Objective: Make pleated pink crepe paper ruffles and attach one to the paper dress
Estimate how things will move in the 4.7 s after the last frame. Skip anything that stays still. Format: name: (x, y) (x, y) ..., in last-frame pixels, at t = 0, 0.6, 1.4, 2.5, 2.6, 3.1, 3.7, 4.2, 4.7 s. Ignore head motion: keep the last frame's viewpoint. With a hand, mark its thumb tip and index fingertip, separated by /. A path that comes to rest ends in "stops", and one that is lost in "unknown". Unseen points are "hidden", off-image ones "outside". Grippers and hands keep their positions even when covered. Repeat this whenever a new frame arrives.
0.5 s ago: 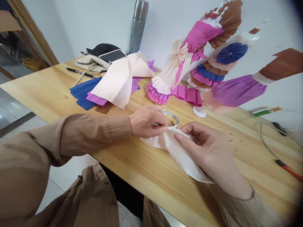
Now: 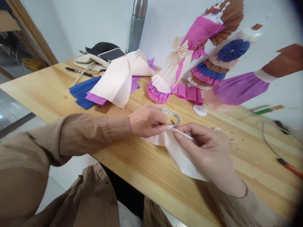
pale pink crepe paper strip: (175, 146) (177, 147) (188, 119) (185, 120) (184, 119) (177, 125) (174, 150) (168, 138) (178, 123)
white tape roll: (170, 118) (172, 119) (190, 94) (194, 99) (194, 100) (184, 105) (166, 112) (166, 116) hidden
left hand: (168, 126)/(155, 131) (170, 129)/(155, 133) (174, 106)/(167, 93) (182, 137)/(172, 134) (180, 118)/(169, 122) (159, 94)/(151, 104) (166, 125)/(158, 129) (166, 123)/(152, 127) (166, 111)/(151, 118)
right hand: (173, 133)/(172, 137) (172, 131)/(180, 134) (197, 115)/(204, 116) (197, 116)/(201, 115) (196, 116)/(200, 115) (188, 117)/(191, 117) (168, 130)/(167, 120) (174, 129)/(177, 132) (174, 163)/(190, 167)

